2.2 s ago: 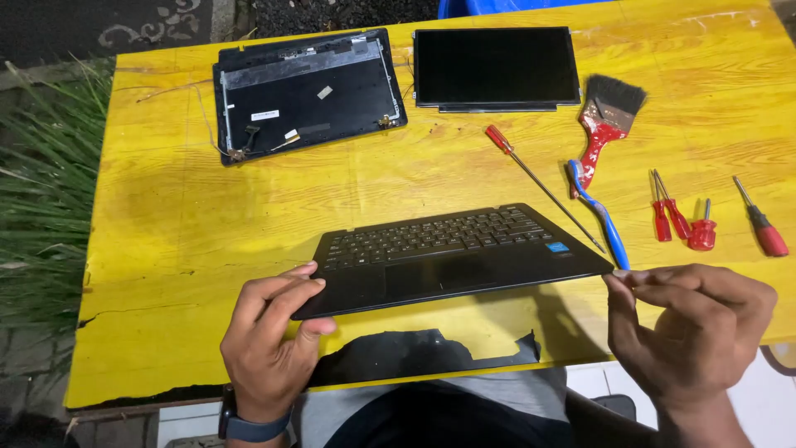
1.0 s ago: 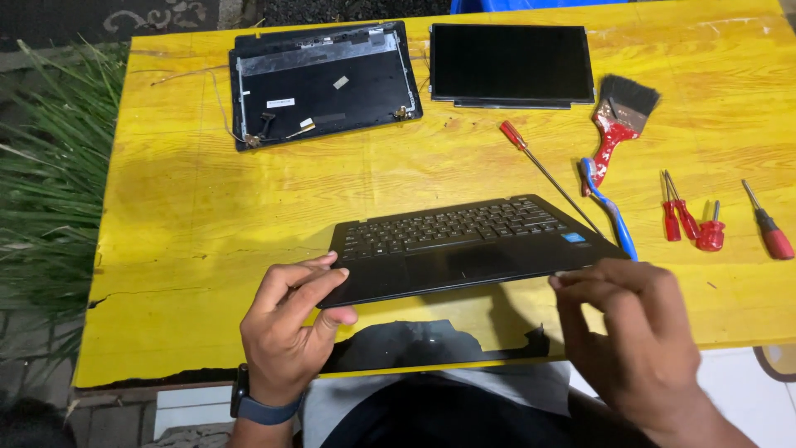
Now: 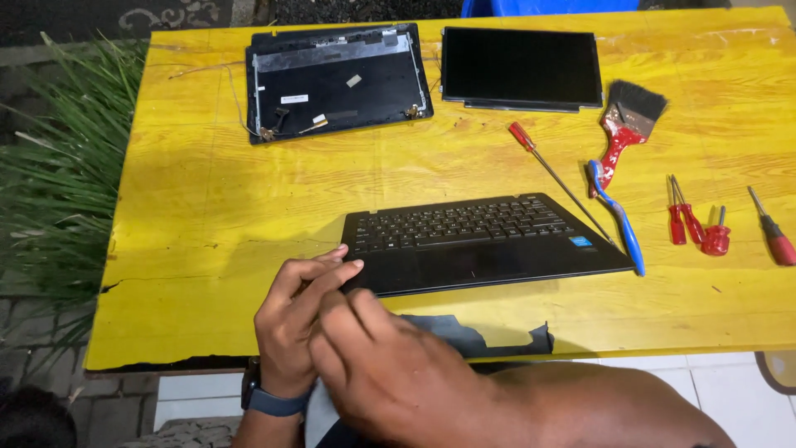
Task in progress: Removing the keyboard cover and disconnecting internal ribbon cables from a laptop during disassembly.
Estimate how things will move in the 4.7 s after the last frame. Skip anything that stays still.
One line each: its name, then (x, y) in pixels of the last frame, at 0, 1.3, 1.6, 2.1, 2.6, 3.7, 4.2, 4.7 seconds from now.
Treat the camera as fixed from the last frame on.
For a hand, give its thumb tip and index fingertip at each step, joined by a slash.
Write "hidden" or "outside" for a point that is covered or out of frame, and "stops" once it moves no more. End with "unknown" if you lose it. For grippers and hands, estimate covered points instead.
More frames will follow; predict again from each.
black laptop keyboard cover: (473, 243) (484, 235) (481, 238) (478, 243) (478, 241) (483, 227) stops
left hand: (335, 287)/(355, 265) (373, 292)/(392, 251) (397, 299)/(401, 245) (421, 306)/(409, 249) (429, 310)/(408, 258) (426, 289)/(380, 281) stops
right hand: (331, 346)/(339, 345) (579, 262)/(624, 264) (589, 271)/(618, 273) (581, 285)/(606, 281) (588, 268)/(614, 278) (516, 268)/(519, 261) (523, 268)/(519, 274) (517, 273)/(518, 269)

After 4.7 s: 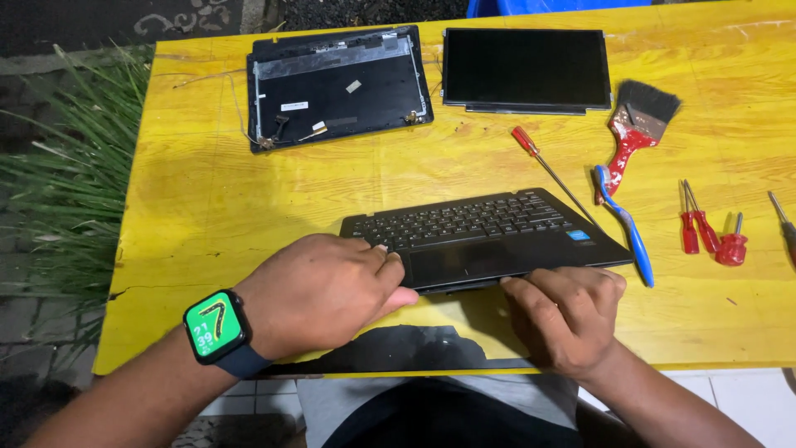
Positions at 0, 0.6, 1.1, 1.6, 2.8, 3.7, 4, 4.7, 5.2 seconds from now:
black laptop keyboard cover: (473, 241) (462, 239) (472, 244) (465, 240) (437, 232) (430, 238) (436, 246) (459, 244) (479, 241)
laptop base with motherboard: (465, 289) hidden hidden hidden hidden (415, 253) (422, 262) (458, 285) (463, 277)
left hand: (415, 305)/(369, 294) (322, 302)/(319, 282) (340, 319)/(328, 324) (307, 315)/(280, 317) (297, 289)/(305, 295) (296, 258)/(297, 247) (311, 264)/(314, 253) (341, 291)/(348, 262) (360, 272)/(366, 256)
right hand: (508, 284)/(509, 279) (516, 292)/(515, 274) (538, 265)/(534, 290) (538, 248)/(536, 259) (544, 239)/(528, 254) (539, 234)/(550, 230) (541, 240)/(552, 242) (546, 259)/(546, 275) (562, 260)/(557, 271)

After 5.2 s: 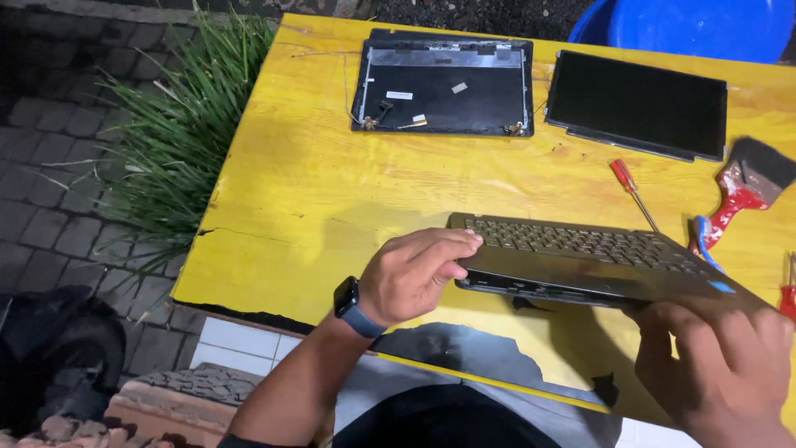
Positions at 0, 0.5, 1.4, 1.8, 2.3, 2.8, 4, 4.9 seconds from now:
black laptop keyboard cover: (587, 263) (596, 260) (617, 238) (612, 238) (622, 237) (615, 244) (619, 252) (602, 263)
laptop base with motherboard: (557, 295) (569, 298) (592, 302) (580, 307) (591, 291) stops
left hand: (465, 266)/(473, 252) (465, 263)/(474, 249) (466, 264)/(473, 243) (460, 261)/(471, 238) (459, 257)/(470, 234) (463, 275)/(472, 248) (469, 286)/(479, 253) (487, 334)/(485, 271)
right hand: (663, 303)/(658, 312) (650, 304)/(643, 319) (610, 340)/(621, 338) (596, 356)/(596, 351) (571, 359)/(584, 351) (577, 368)/(577, 339) (597, 295)/(592, 278) (585, 303)/(584, 273)

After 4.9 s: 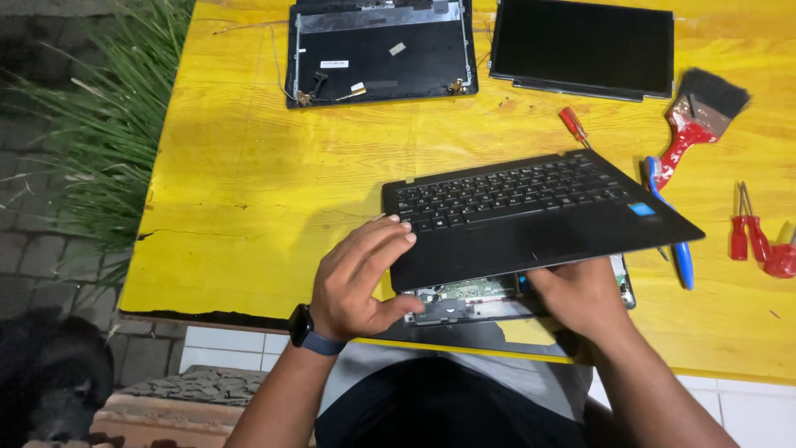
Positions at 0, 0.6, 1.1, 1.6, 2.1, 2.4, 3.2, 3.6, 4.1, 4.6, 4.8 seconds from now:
black laptop keyboard cover: (529, 220) (521, 211) (521, 155) (496, 99) (491, 134) (495, 135) (522, 173) (530, 183) (522, 191) (520, 217) (517, 221)
white ribbon cable with blue tip: hidden hidden hidden (478, 104) (478, 104) (478, 104) (535, 143) (548, 149) (541, 148) (522, 168) (520, 176)
left hand: (420, 307)/(416, 243) (382, 235)/(423, 223) (366, 156)/(385, 146) (360, 78)/(330, 117) (386, 123)/(377, 81) (394, 131)/(387, 91) (444, 176)/(429, 127) (456, 187)/(436, 137) (447, 176)/(435, 129) (428, 180)/(410, 199) (417, 190)/(388, 198)
right hand: (536, 262)/(534, 232) (541, 272)/(539, 247) (658, 214)/(675, 192) (649, 114)/(639, 144) (638, 127)/(614, 149) (674, 115)/(646, 142) (551, 182)/(571, 159) (564, 182)/(577, 177) (558, 191)/(567, 184) (543, 191)/(543, 183) (541, 195)/(538, 185)

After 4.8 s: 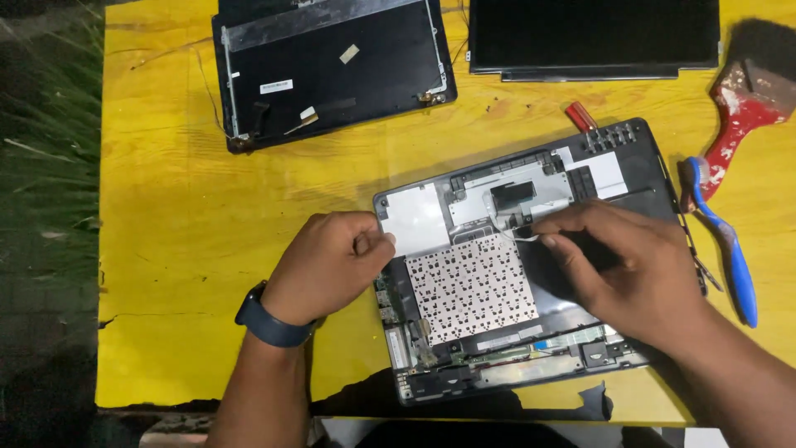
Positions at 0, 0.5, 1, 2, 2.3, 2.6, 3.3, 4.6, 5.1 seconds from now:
white ribbon cable with blue tip: (514, 234) (500, 238) (527, 240) (476, 209) (471, 208) (506, 230) hidden (507, 224) (504, 225)
left hand: (393, 240)/(356, 261) (398, 231)/(376, 248) (518, 253)/(521, 243) (507, 249)/(519, 244) (505, 250)/(508, 248) (503, 248)/(491, 260) (503, 247)/(498, 254) (500, 242)/(503, 241) (500, 241)/(496, 246)
right hand: (545, 245)/(540, 231) (543, 250)/(538, 236) (539, 261)/(539, 232) (551, 254)/(551, 252) (545, 255)/(549, 266) (535, 250)/(543, 257) (542, 248)/(549, 261) (535, 238)/(550, 236) (529, 242)/(547, 236)

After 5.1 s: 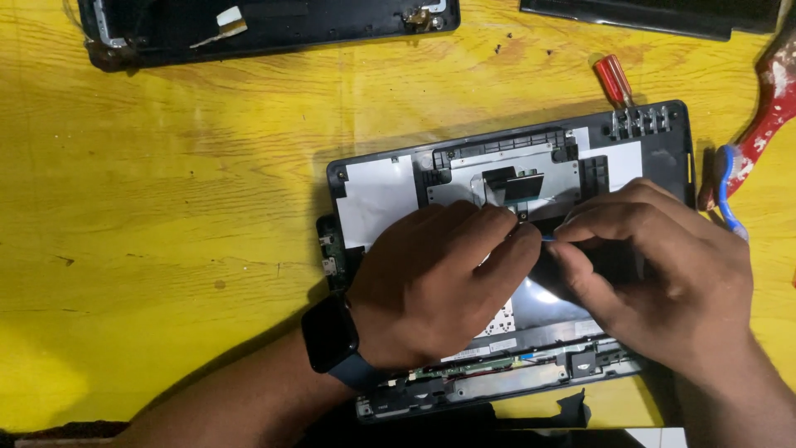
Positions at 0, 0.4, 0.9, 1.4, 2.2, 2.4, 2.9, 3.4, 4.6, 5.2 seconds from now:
white ribbon cable with blue tip: (546, 239) (546, 241) (547, 245) (545, 248) (534, 256) (535, 254) (542, 248) (545, 247) (552, 246) (548, 253)
left hand: (518, 248)/(510, 252) (519, 242)/(501, 269) (520, 243)/(507, 255) (520, 242)/(524, 244) (510, 253)/(518, 243) (521, 252)/(511, 252) (527, 249)/(517, 243) (512, 247)/(530, 243) stops
right hand: (549, 247)/(573, 241) (547, 244)/(572, 235) (557, 255)/(569, 244) (544, 248)/(563, 253) (547, 269)/(562, 262) (538, 269)/(561, 266) (544, 260)/(569, 247) (561, 256)/(560, 249) (540, 272)/(582, 246) (553, 257)/(571, 260)

